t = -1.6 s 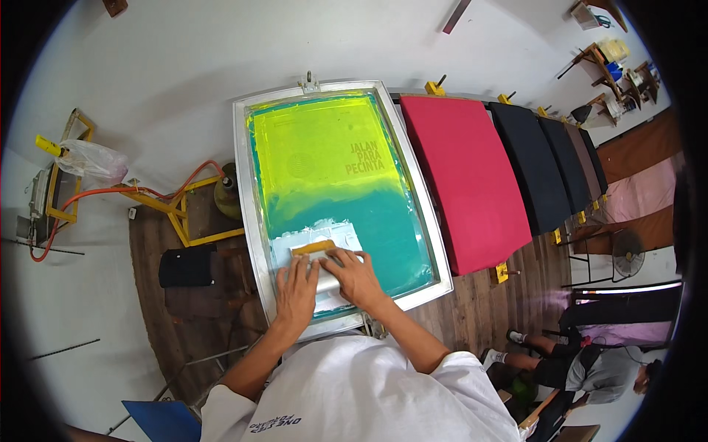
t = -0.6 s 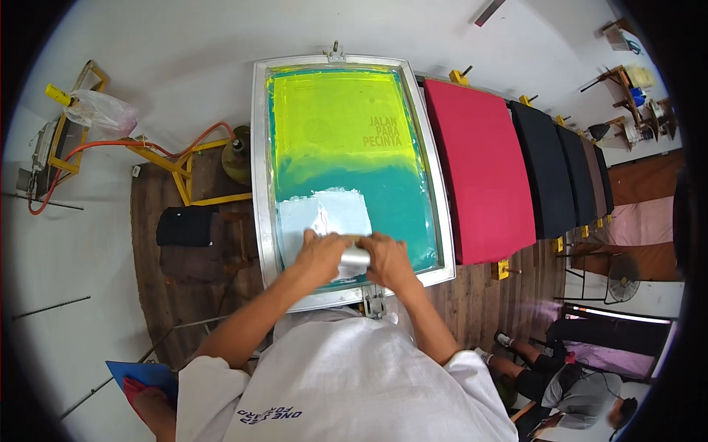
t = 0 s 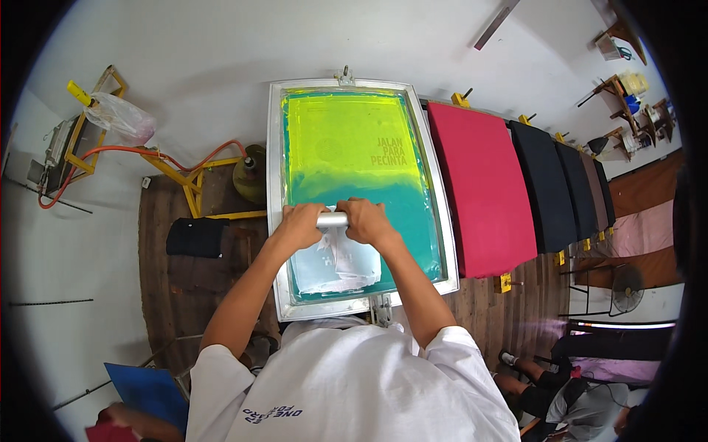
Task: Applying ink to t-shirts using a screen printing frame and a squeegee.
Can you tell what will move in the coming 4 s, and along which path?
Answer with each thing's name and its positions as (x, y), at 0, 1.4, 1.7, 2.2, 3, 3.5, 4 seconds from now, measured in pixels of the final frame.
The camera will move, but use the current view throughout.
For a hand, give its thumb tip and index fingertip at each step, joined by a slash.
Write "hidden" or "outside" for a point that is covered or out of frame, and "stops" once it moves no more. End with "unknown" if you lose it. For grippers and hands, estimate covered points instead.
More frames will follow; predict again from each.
metal-handled squeegee with yellow blade: (331, 219) (325, 245) (330, 266) (339, 252) (338, 293) (335, 281) (323, 229)
left hand: (312, 231)/(326, 214) (306, 258)/(318, 235) (310, 284)/(324, 260) (318, 268)/(334, 245) (314, 314)/(330, 289) (313, 308)/(329, 278) (307, 238)/(321, 219)
right hand: (349, 230)/(341, 216) (347, 248)/(334, 235) (352, 275)/(338, 260) (360, 264)/(348, 246) (355, 308)/(345, 285) (350, 292)/(341, 275) (343, 236)/(334, 224)

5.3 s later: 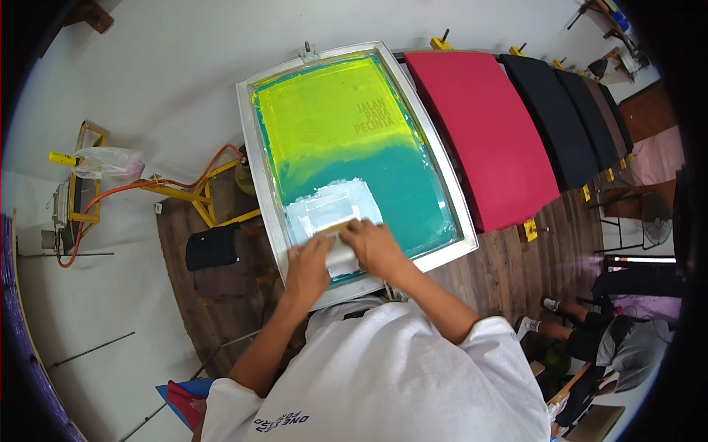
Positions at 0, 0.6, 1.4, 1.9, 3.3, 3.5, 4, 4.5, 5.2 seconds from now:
metal-handled squeegee with yellow blade: (337, 243) (319, 216) (339, 262) (349, 278) (339, 271) (340, 269) (339, 271) (342, 271) (344, 273)
left hand: (319, 268)/(331, 239) (306, 227)/(317, 210) (322, 284)/(333, 256) (333, 307)/(340, 275) (328, 289)/(330, 265) (329, 288)/(331, 264) (329, 292)/(330, 265) (327, 293)/(333, 266) (326, 295)/(336, 268)
right hand: (359, 248)/(345, 235) (344, 220)/(333, 210) (357, 266)/(348, 255) (371, 291)/(357, 268) (391, 300)/(401, 301) (390, 298)/(403, 299) stops

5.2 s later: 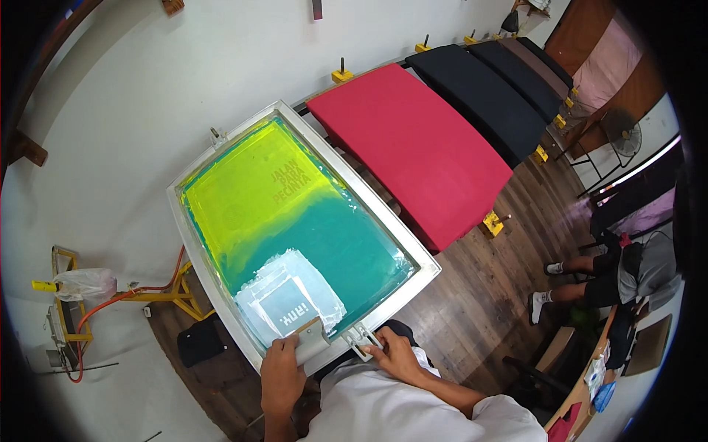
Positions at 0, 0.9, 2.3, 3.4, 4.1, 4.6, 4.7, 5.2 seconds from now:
metal-handled squeegee with yellow blade: (306, 341) (305, 339) (309, 340) (312, 341) (309, 341) (282, 304) (292, 312) (290, 305)
left hand: (297, 366)/(296, 339) (299, 361)/(295, 334) (304, 363)/(299, 336) (304, 369)/(300, 338) (304, 354)/(299, 333) (280, 319)/(282, 305) stops
right hand: (366, 347)/(378, 341) (364, 345)/(376, 339) (365, 342)/(375, 336) (365, 343)/(378, 336) (327, 342)/(315, 327) (308, 302)/(295, 298) (307, 307)/(292, 300) (308, 296)/(292, 294)

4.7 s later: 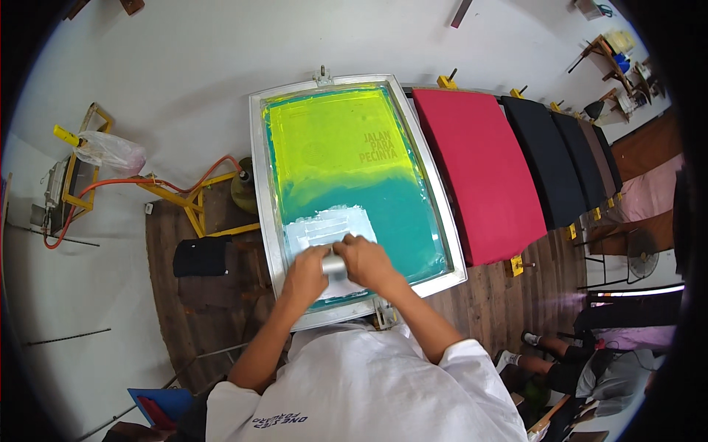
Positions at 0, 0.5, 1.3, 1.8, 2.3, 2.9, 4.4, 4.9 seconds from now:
metal-handled squeegee with yellow blade: (333, 263) (334, 256) (336, 246) (335, 272) (341, 299) (345, 299) (332, 259) (338, 279)
left hand: (320, 271)/(327, 250) (321, 268)/(327, 248) (319, 260)/(328, 235) (320, 286)/(329, 264) (326, 320)/(334, 292) (325, 319)/(337, 293) (318, 281)/(327, 258) (323, 302)/(331, 271)
right hand: (348, 264)/(338, 252) (355, 255)/(341, 247) (354, 245)/(343, 236) (353, 271)/(340, 263) (359, 299)/(345, 288) (363, 302)/(350, 290) (356, 264)/(338, 249) (361, 284)/(344, 269)

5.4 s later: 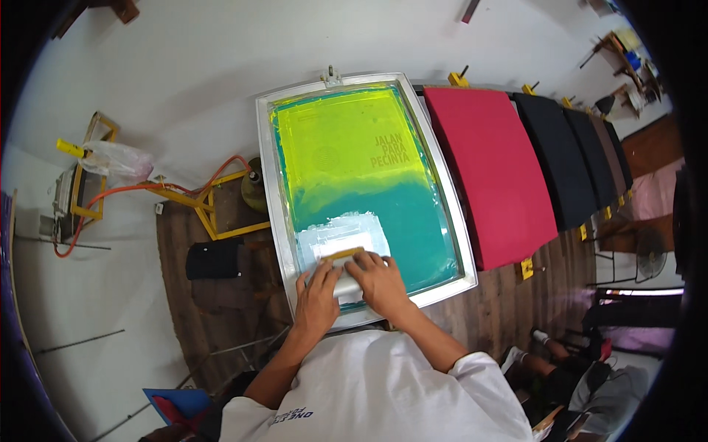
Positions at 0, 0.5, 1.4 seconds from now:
left hand: (332, 302)/(340, 274) (324, 286)/(333, 258) (326, 296)/(337, 268)

